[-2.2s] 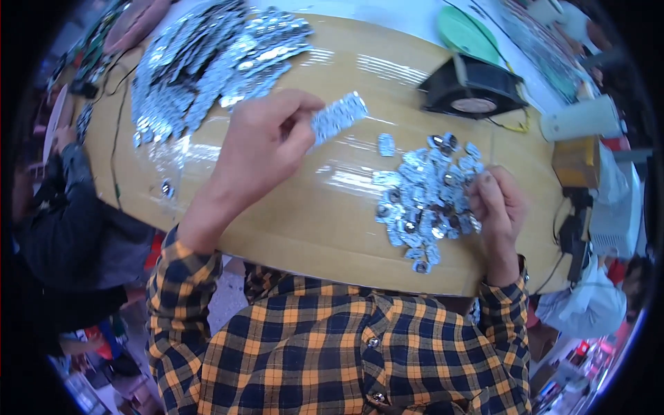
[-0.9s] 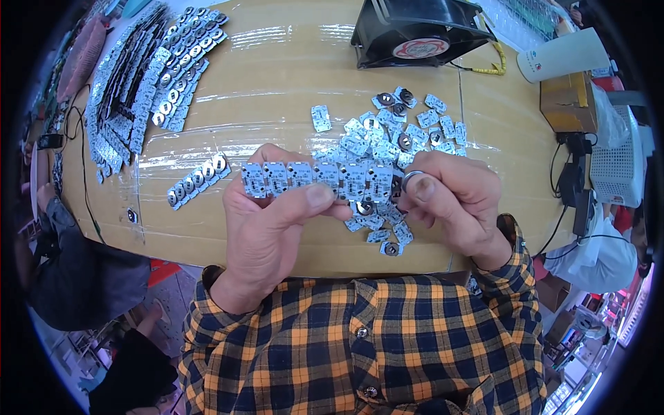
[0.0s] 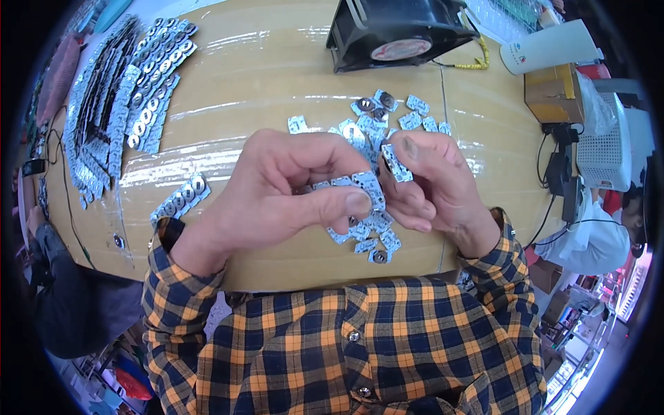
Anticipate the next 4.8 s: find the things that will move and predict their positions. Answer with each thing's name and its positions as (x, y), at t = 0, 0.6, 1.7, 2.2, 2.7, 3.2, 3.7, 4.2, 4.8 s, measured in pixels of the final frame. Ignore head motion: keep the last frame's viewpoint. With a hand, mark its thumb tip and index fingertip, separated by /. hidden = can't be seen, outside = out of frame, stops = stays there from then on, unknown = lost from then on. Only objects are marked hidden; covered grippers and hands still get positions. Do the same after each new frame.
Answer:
strip of small circuit boards: (348, 189) (359, 167) (340, 184) (339, 188) (361, 170) (346, 162) (330, 154) (347, 159) (343, 175)
left hand: (361, 194)/(364, 188) (344, 172)/(355, 146) (348, 185)/(352, 170) (358, 194)/(358, 176) (350, 179)/(360, 154) (350, 180)/(358, 156) (337, 161)/(343, 136) (341, 165)/(352, 138) (357, 184)/(362, 164)
right hand: (401, 148)/(404, 186) (388, 146)/(388, 174) (380, 151)/(384, 178) (374, 166)/(381, 193) (390, 154)/(390, 184) (391, 154)/(386, 181) (395, 144)/(390, 171) (386, 150)/(387, 179) (375, 158)/(382, 187)

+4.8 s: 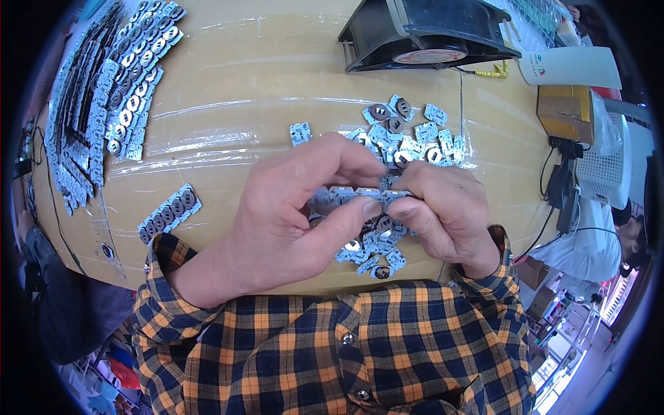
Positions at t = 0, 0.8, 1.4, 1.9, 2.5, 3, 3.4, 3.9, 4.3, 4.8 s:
strip of small circuit boards: (355, 196) (382, 190) (372, 176) (380, 194) (357, 187) (372, 184) (379, 177) (377, 198) (388, 210) (375, 195)
left hand: (371, 210)/(377, 187) (360, 196)/(373, 177) (353, 190)/(370, 168) (364, 198)/(383, 176) (365, 203)/(377, 189) (360, 190)/(373, 165) (356, 185)/(378, 157) (368, 216)/(388, 185) (368, 210)/(370, 199) (357, 199)/(371, 180)
right hand: (391, 180)/(395, 209) (409, 179)/(411, 209) (401, 174)/(401, 192) (402, 182)/(399, 200) (415, 186)/(408, 218) (409, 178)/(408, 208) (396, 174)/(404, 193) (389, 174)/(392, 197) (407, 202)/(403, 225) (406, 187)/(397, 208)

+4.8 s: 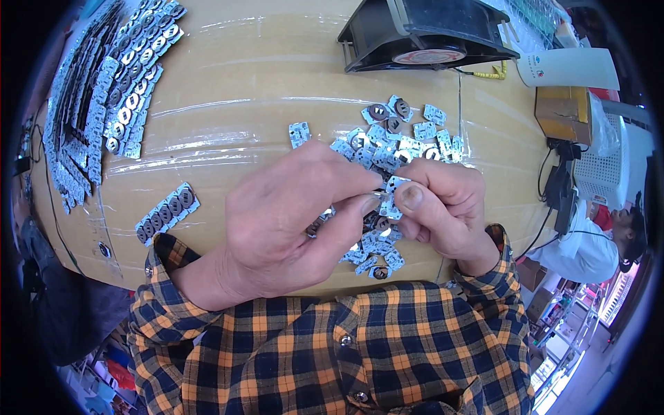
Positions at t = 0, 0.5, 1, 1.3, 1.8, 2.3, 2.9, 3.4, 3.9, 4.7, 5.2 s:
strip of small circuit boards: (376, 194) (377, 193) (384, 191) (385, 198) (394, 220) (405, 200) hidden hidden hidden hidden hidden
strip of small circuit boards: (167, 213) (167, 213) (167, 213) (167, 213) (167, 213) (167, 213) (180, 197) (188, 188) (232, 192) (341, 204) (395, 167)
left hand: (357, 198)/(371, 179) (361, 204)/(378, 183) (371, 198)/(378, 178) (372, 203)/(380, 185) (380, 229)/(388, 215) (382, 222)/(383, 189) (206, 216)/(193, 203) (192, 198)/(182, 171) (163, 176)/(149, 139) (263, 218)/(258, 147) (333, 181)/(333, 178)
right hand: (405, 186)/(397, 208) (402, 173)/(395, 201) (400, 167)/(393, 195) (402, 180)/(390, 208) (410, 190)/(395, 217) (421, 185)/(401, 211) (472, 144)/(466, 174) (455, 154)/(444, 180) (381, 164)/(385, 173) (366, 161)/(359, 187) (368, 193)/(377, 188)

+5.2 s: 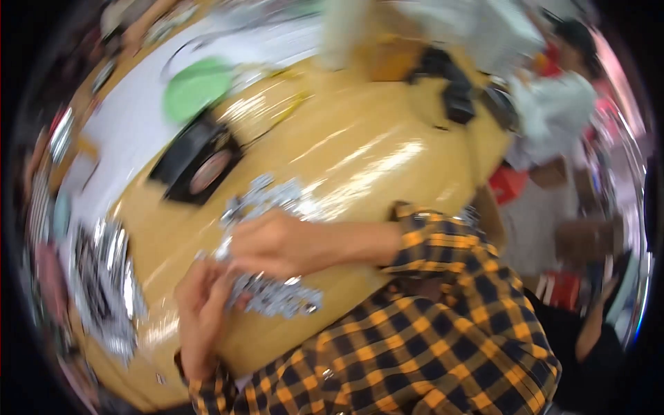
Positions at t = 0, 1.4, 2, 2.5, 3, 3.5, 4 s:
strip of small circuit boards: (223, 252) (212, 271) (210, 275) (215, 283) (219, 291) (197, 294) hidden
left hand: (230, 274)/(232, 272) (235, 274)/(225, 260) (231, 275)/(221, 265) (232, 272)/(229, 253) (245, 287)/(243, 280) (239, 291)/(230, 278) (236, 275)/(227, 264)
right hand: (241, 270)/(251, 262) (245, 247)/(262, 257) (247, 246)/(262, 257) (248, 245)/(265, 246) (258, 277)/(276, 267) (243, 247)/(274, 267) (242, 247)/(267, 259)

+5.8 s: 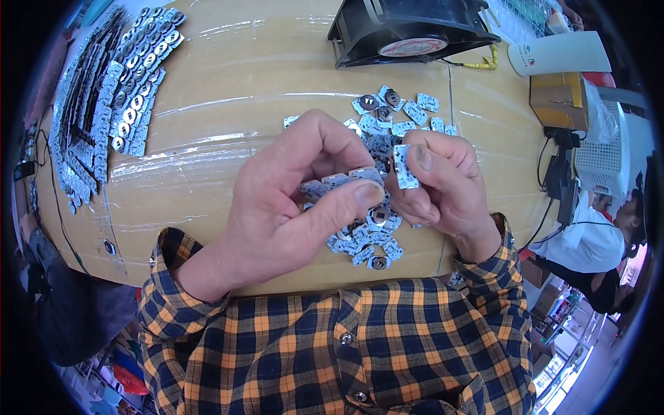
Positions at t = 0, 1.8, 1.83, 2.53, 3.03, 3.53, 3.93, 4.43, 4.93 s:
strip of small circuit boards: (342, 182) (356, 183) (356, 181) (370, 174) (374, 169) (370, 170) (369, 191) (375, 181) (369, 170)
left hand: (372, 191)/(363, 176) (364, 193)/(364, 182) (363, 190)/(365, 178) (353, 179)/(367, 164) (354, 176)/(367, 150) (359, 181)/(367, 158) (364, 197)/(373, 178) (353, 184)/(366, 165) (353, 184)/(362, 162)
right hand: (415, 145)/(422, 188) (402, 181)/(402, 204) (408, 170)/(404, 202) (403, 171)/(400, 195) (393, 176)/(389, 174) (383, 185)/(388, 179) (409, 176)/(400, 208) (398, 166)/(395, 195) (403, 160)/(400, 178)

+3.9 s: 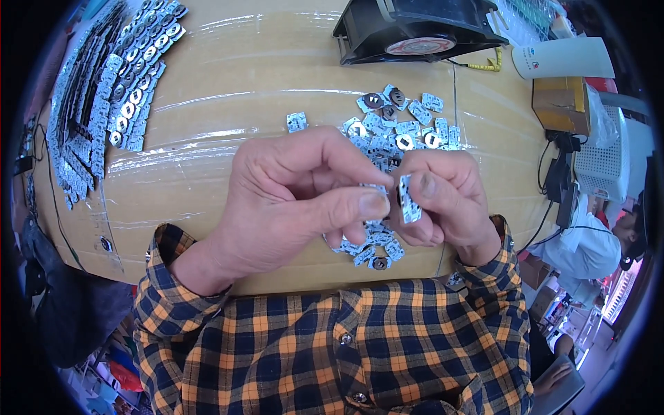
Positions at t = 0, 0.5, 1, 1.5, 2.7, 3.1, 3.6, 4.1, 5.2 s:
strip of small circuit boards: (373, 193) (379, 183) (373, 171) (389, 187) hidden hidden hidden hidden hidden
strip of small circuit boards: hidden hidden hidden hidden (124, 115) (138, 67) (155, 44) (334, 164) (326, 167)
silver coin cell battery: hidden hidden (409, 160) (405, 183) hidden hidden hidden (411, 158) hidden
left hand: (368, 199)/(378, 179) (356, 185)/(371, 167) (357, 185)/(367, 163) (377, 197)/(385, 179) (380, 199)/(364, 184) (147, 76)/(138, 59) (157, 59)/(152, 61) (333, 167)/(335, 158) (295, 150)/(300, 127)
right hand: (413, 178)/(404, 210) (403, 167)/(399, 196) (408, 161)/(403, 179) (398, 195)/(402, 189) (425, 162)/(425, 192) (439, 150)/(433, 176) (429, 161)/(423, 181) (419, 155)/(405, 183) (401, 183)/(401, 193)

